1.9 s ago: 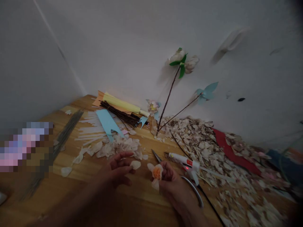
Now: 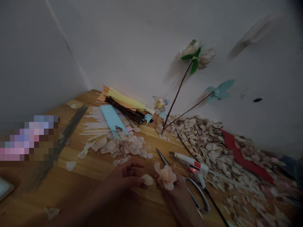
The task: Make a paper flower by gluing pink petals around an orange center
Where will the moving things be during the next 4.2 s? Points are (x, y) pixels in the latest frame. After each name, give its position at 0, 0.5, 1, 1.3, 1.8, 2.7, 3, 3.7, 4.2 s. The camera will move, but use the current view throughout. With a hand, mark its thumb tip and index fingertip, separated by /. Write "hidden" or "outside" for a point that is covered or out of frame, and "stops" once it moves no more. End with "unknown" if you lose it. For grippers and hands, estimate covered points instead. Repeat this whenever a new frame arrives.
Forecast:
paper flower with orange center: (166, 175) (163, 185) (161, 187) (160, 188) (159, 190) (155, 192) (155, 193) (155, 195) (155, 196)
pale pink petal: (147, 180) (147, 183) (147, 184) (147, 184) (147, 184) (147, 186) (146, 187) (146, 188) (146, 189)
left hand: (144, 180)/(144, 167) (145, 183)/(144, 170) (146, 183)/(145, 170) (147, 184)/(145, 171) (145, 179)/(145, 169) (148, 182)/(141, 170) (149, 183)/(142, 171) (151, 184)/(143, 171) (148, 185)/(145, 168)
right hand: (157, 183)/(160, 173) (153, 190)/(160, 183) (151, 189)/(159, 185) (151, 188)/(158, 184) (154, 189)/(158, 185) (157, 186)/(156, 187) (157, 187)/(156, 187) (157, 193)/(154, 190) (156, 191)/(153, 193)

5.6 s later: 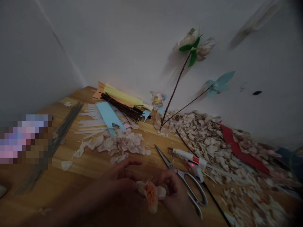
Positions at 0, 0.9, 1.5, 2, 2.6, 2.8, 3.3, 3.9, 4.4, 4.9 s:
paper flower with orange center: (151, 194) (152, 192) (148, 177) (144, 180) (133, 174) stops
pale pink petal: (141, 187) (141, 187) (142, 171) hidden hidden hidden hidden hidden hidden hidden
left hand: (137, 185)/(141, 164) (135, 185)/(139, 164) (120, 152)/(120, 139) (120, 154)/(124, 143) (118, 150)/(122, 142) (117, 145)/(118, 138) (113, 153)/(123, 138) (120, 157)/(130, 143) (113, 152)/(121, 136) (115, 151)/(121, 137)
right hand: (150, 189)/(157, 187) (153, 188)/(160, 188) (155, 179)/(155, 180) (155, 179)/(147, 180) (158, 164)/(154, 164) (146, 157)/(141, 152) (147, 161)/(136, 153) (142, 146)/(140, 141) (141, 143)/(136, 137) (140, 144)/(134, 136)

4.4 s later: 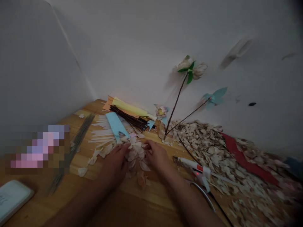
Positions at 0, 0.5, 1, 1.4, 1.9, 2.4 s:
right hand: (148, 152)/(143, 145) (147, 153)/(141, 145) (146, 155)/(141, 146) (147, 152)/(142, 145) (135, 148)/(135, 140) (145, 149)/(143, 143)

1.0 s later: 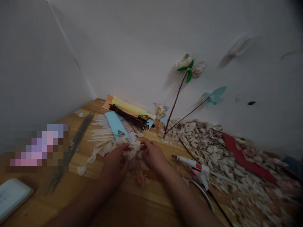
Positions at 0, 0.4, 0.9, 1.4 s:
right hand: (146, 153)/(140, 145) (147, 151)/(141, 144) (135, 147)/(134, 139) (144, 148)/(143, 142)

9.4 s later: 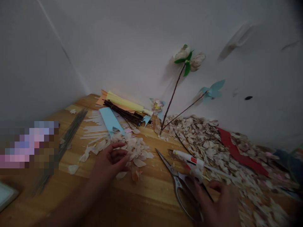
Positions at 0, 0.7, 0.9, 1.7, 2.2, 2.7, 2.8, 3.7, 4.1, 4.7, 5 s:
paper flower with orange center: (136, 175) (152, 176) (161, 181) (157, 176) (161, 168) (163, 164) (163, 164) (163, 171) (160, 169) stops
pale pink petal: hidden (128, 167) (128, 172) hidden hidden hidden hidden (142, 172) stops
left hand: (132, 155)/(125, 145) (133, 155)/(126, 146) (135, 158)/(128, 148) (140, 166)/(133, 155) (139, 165)/(133, 155) (139, 164)/(132, 155) (139, 164)/(132, 155) (142, 169)/(136, 160) stops
right hand: (195, 181)/(203, 182) (151, 177)/(153, 169) (157, 181)/(164, 172) (158, 181)/(162, 175) (157, 177)/(167, 168) (160, 173)/(165, 174) (161, 173)/(165, 175) (160, 177)/(161, 176) (154, 177)/(161, 181) (154, 178)/(160, 180) (154, 178)/(163, 172)

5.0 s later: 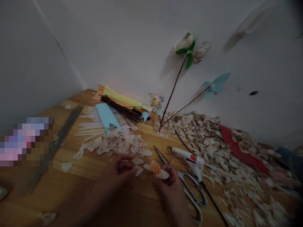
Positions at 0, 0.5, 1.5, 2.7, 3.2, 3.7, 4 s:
paper flower with orange center: (156, 169) (155, 167) (148, 173) (146, 175) stops
pale pink petal: (138, 171) (139, 175) (140, 178) stops
left hand: (138, 169)/(132, 159) (141, 170)/(135, 161) (142, 175)/(136, 164) (140, 172)/(137, 164) (141, 173)/(138, 165) (141, 172)/(138, 165) (140, 171)/(137, 164)
right hand: (152, 177)/(161, 171) (154, 178)/(157, 171) (151, 181)/(152, 178) (154, 179)/(151, 178) stops

